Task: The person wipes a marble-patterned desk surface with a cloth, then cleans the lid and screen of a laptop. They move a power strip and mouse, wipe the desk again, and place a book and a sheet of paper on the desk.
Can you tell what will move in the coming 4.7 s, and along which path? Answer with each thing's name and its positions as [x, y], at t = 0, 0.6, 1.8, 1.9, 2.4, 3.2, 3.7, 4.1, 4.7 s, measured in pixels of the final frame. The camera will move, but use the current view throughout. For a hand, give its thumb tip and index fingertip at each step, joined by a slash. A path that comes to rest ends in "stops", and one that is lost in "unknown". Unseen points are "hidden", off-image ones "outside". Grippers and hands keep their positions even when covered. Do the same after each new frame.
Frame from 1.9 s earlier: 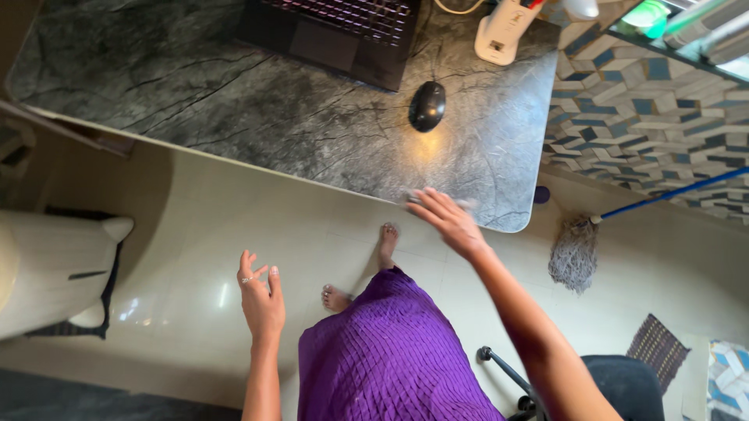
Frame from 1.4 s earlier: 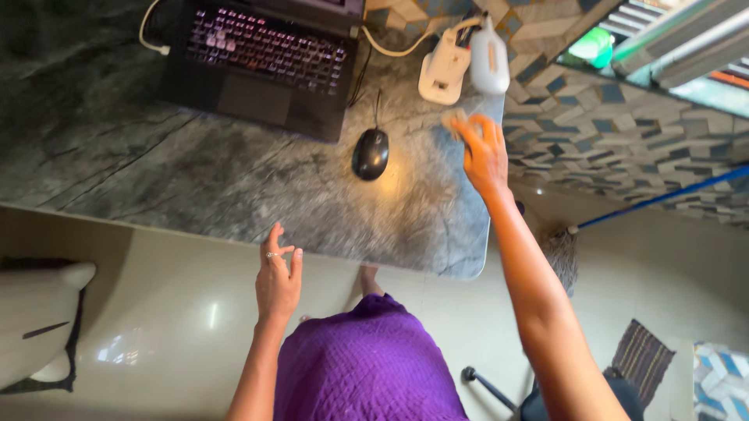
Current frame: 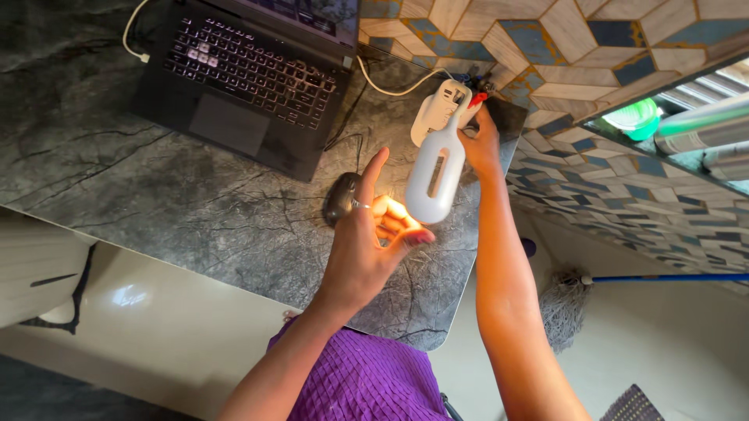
grey wiping cloth: hidden hidden [284, 274] [240, 236] [29, 66] stops
white desk lamp with pen holder: [445, 115] [425, 106] outside stops
left hand: [437, 239]/[380, 151] [396, 180]/[353, 123] [167, 285]/[166, 267] [95, 289]/[102, 269] outside outside outside outside outside
right hand: [453, 129]/[467, 101] [421, 119]/[444, 93] [261, 286]/[254, 280] [189, 253]/[179, 246] outside outside outside outside outside

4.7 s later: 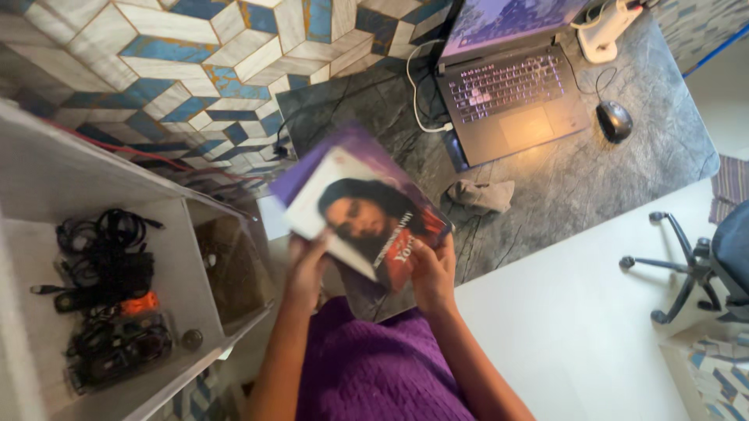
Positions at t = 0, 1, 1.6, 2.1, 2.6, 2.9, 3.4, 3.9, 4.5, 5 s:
grey wiping cloth: [479, 196] [479, 196] [383, 168] [376, 154] [357, 126] [389, 161] [446, 181] [457, 162] [358, 141] [375, 151]
Autobiography of a Yogi book: [360, 220] [384, 156] [385, 148] [383, 155] [384, 159] [385, 156] [409, 184] [459, 221] stops
purple Virgin Atlantic notebook: [363, 201] [378, 157] stops
left hand: [324, 234]/[318, 216] [360, 151]/[330, 126] [390, 198]/[333, 173] [387, 208]/[332, 177] [384, 212]/[331, 183] [384, 212]/[329, 183] [400, 227]/[377, 207] [393, 229]/[389, 214] [378, 225]/[375, 210] [374, 229]/[376, 210]
right hand: [415, 241]/[424, 215] [427, 194]/[438, 177] [389, 190]/[373, 172] [383, 191]/[367, 159] [360, 144]/[338, 132] [401, 175]/[384, 169] [440, 186]/[440, 170] [451, 188]/[445, 153] [367, 155]/[350, 143] [395, 158]/[385, 140]

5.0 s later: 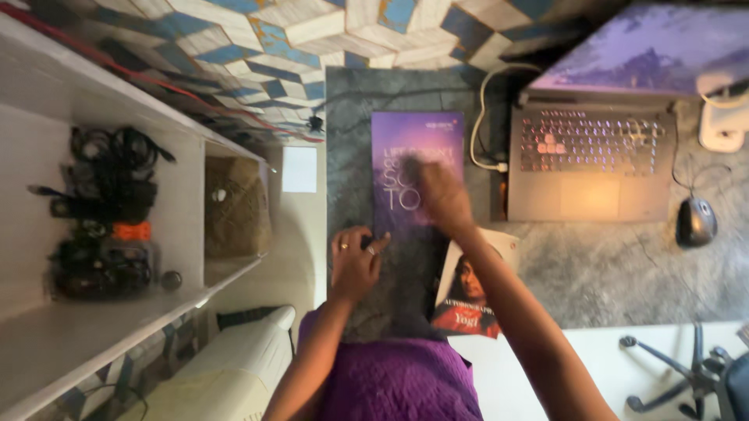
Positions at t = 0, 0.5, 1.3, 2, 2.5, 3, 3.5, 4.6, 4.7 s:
grey wiping cloth: [411, 171] [517, 279] [461, 169] [434, 107] [394, 146] [466, 209] [465, 246] stops
Autobiography of a Yogi book: [475, 283] [477, 286] [421, 165] [424, 166] [419, 163] [407, 166] [385, 170] stops
left hand: [377, 256]/[387, 238] [433, 298]/[429, 283] [388, 195]/[378, 171] [403, 212]/[362, 175] [402, 206]/[357, 173] [380, 209]/[360, 184] [236, 323]/[242, 305] [295, 254]/[297, 244] [297, 253]/[300, 245]
right hand: [431, 182]/[427, 159] [508, 285]/[530, 278] [446, 177]/[457, 164] [447, 129]/[435, 103] [422, 163]/[388, 139] [461, 221]/[464, 198] [255, 347]/[231, 345] [325, 217]/[323, 207] [326, 220]/[324, 210]

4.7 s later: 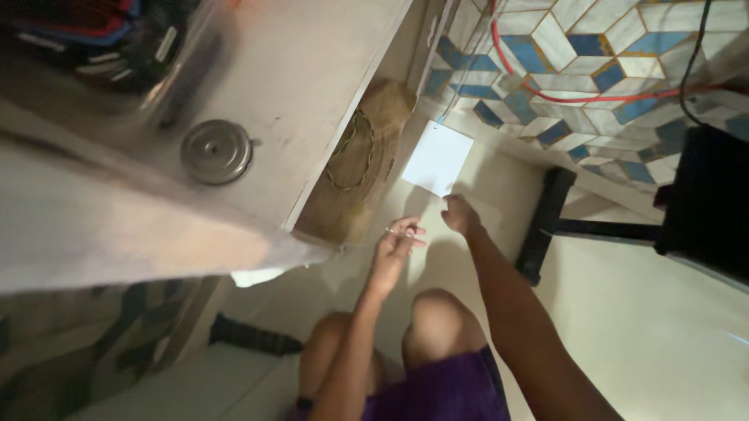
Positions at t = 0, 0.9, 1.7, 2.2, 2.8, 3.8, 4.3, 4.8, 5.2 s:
white-backed sheet of paper: [438, 158] [433, 206] [446, 240] [421, 201] hidden hidden hidden hidden hidden
left hand: [411, 229]/[418, 219] [445, 270]/[459, 264] [433, 252]/[405, 251] [391, 242]/[390, 242] unknown
right hand: [441, 210]/[444, 194] [433, 247]/[439, 235] [436, 268]/[435, 266] [390, 330]/[411, 287] unknown

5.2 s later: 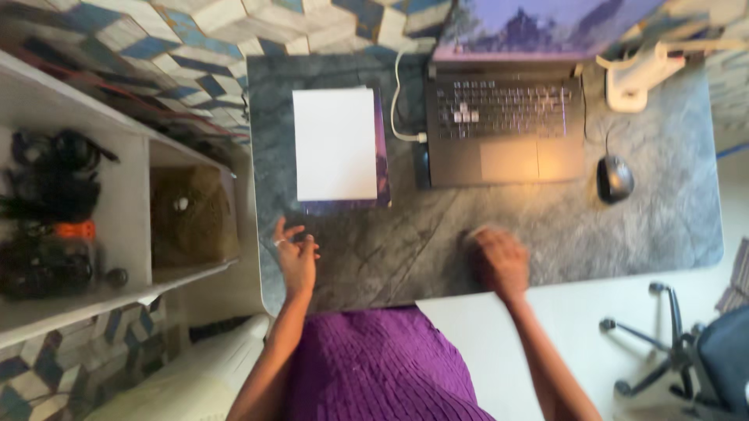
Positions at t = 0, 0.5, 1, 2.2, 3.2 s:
grey wiping cloth: [482, 248] [290, 281] [510, 247] [662, 263] outside
left hand: [311, 236]/[283, 218] [271, 300]/[247, 280] [252, 326]/[231, 306] [540, 265]/[540, 247] [695, 264]/[681, 241]
right hand: [486, 259]/[482, 235] [319, 304]/[299, 278] [503, 269]/[519, 249] [685, 284]/[673, 260] outside

